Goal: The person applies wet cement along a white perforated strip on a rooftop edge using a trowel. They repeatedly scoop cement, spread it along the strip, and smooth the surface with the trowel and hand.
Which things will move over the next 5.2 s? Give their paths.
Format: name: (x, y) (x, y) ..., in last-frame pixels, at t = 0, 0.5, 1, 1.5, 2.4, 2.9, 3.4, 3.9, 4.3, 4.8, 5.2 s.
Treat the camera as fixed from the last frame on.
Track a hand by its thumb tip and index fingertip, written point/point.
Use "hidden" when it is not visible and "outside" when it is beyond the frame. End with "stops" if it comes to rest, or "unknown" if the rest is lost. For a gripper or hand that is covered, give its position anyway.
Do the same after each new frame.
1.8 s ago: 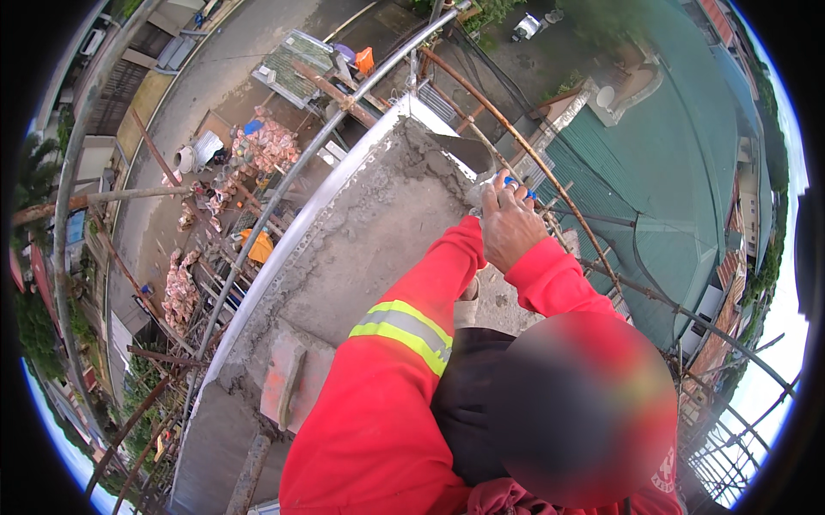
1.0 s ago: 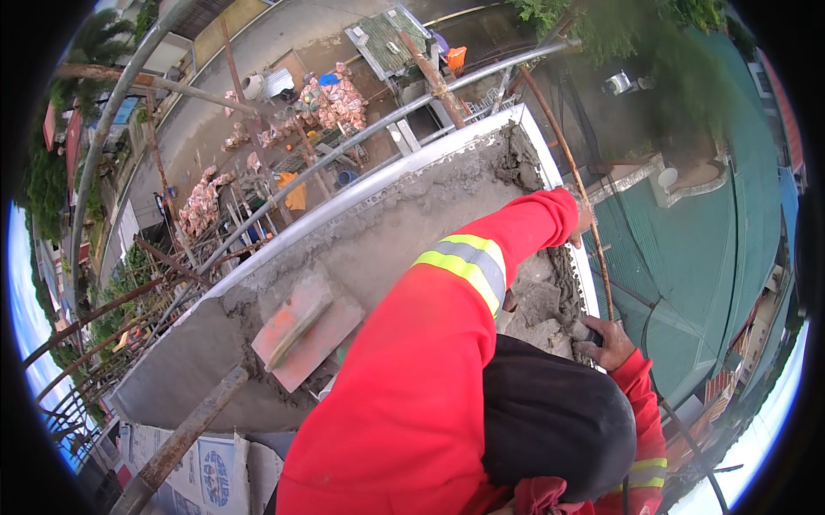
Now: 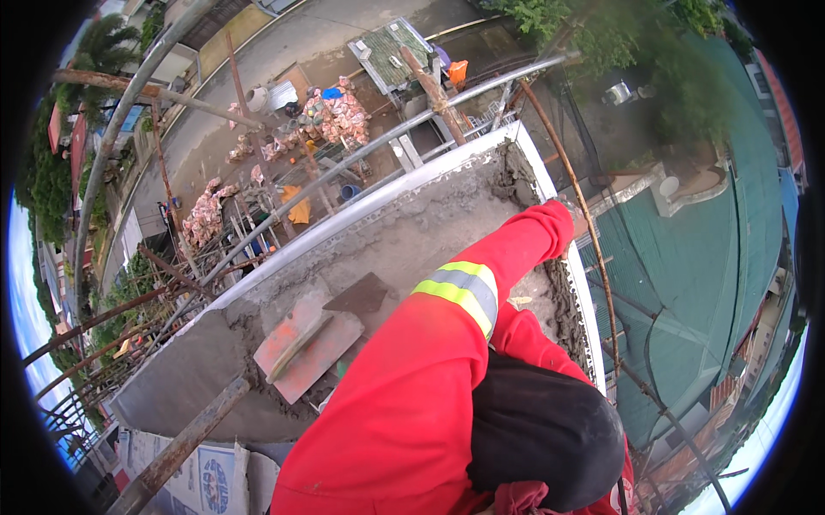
metal cement trowel: (362, 297) (362, 297) (362, 297) (362, 297) (362, 297) (362, 297) (362, 297) (362, 297) (362, 297) (362, 297) (439, 281)
left hand: (559, 261)/(567, 235) (557, 256)/(567, 230) (504, 120)/(493, 110) (506, 134)/(502, 126) stops
right hand: (450, 290)/(439, 273) (601, 277)/(603, 266) (574, 265)/(574, 264) (573, 268)/(572, 267) (572, 270)/(572, 267) (572, 269)/(573, 269) (571, 269)/(572, 269) (569, 270)/(570, 268) (568, 269)/(569, 267) (515, 268)/(523, 250) (444, 293)/(444, 276)

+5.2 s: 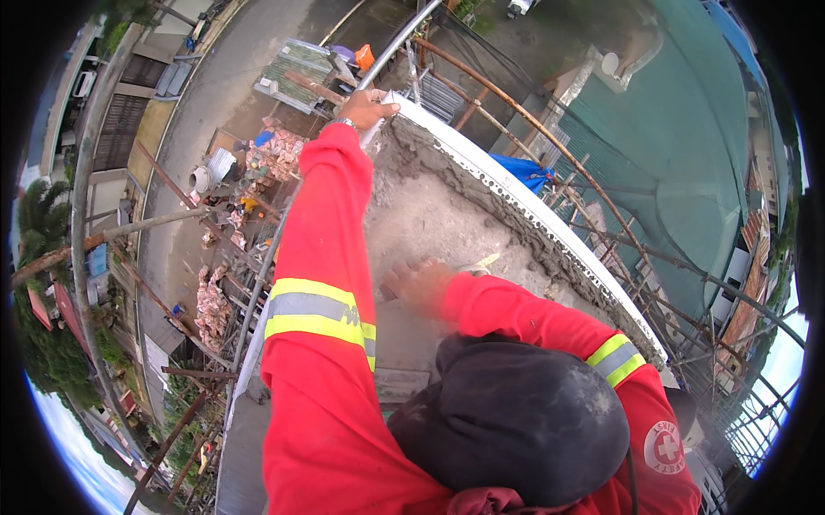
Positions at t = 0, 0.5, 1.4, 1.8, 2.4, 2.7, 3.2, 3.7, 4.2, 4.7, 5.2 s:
metal cement trowel: (389, 288) (445, 164) (439, 160) (449, 164) (454, 181) (436, 170) (477, 193) (468, 185) (455, 176) (444, 161) (444, 160)
right hand: (409, 292)/(400, 276) (502, 201)/(495, 165) (472, 192)/(478, 167) (488, 207)/(485, 167) (481, 225)/(500, 196) (463, 210)/(485, 192) (508, 219)/(510, 220) (491, 203)/(490, 214) (481, 202)/(484, 207) (480, 179)/(489, 185) (475, 177)/(489, 186)

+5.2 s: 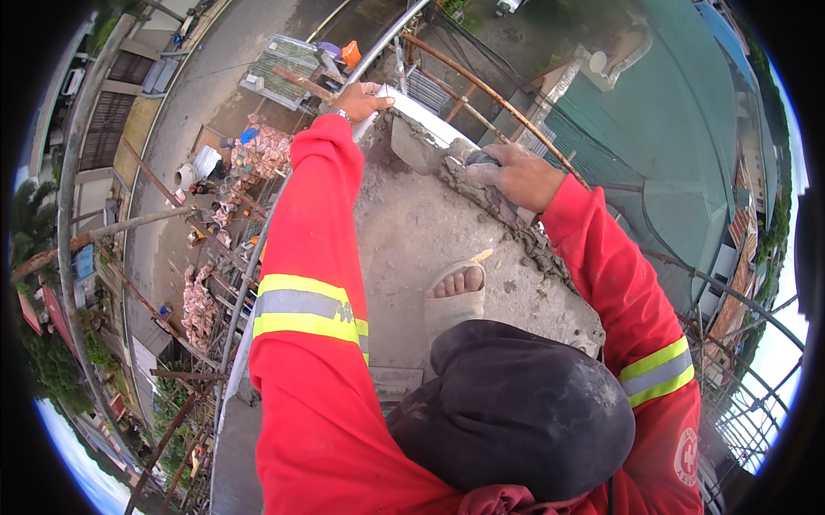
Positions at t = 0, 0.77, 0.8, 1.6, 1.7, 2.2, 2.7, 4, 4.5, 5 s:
right hand: (472, 172)/(485, 181) (474, 169)/(482, 183) (475, 170)/(482, 184) (469, 167)/(476, 176) (467, 166)/(475, 174) (465, 163)/(469, 172) (463, 157)/(471, 175) (478, 155)/(482, 168) (479, 154)/(485, 173) (483, 153)/(492, 175)

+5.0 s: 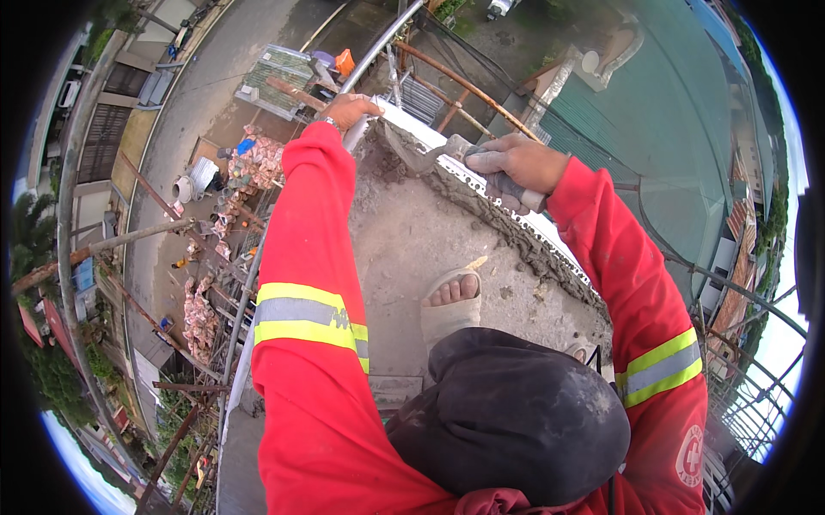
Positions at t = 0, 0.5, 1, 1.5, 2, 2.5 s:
metal cement trowel: (433, 153) (436, 157) (441, 161) stops
right hand: (472, 161)/(483, 183) (475, 165)/(482, 184) (481, 175)/(479, 182) stops

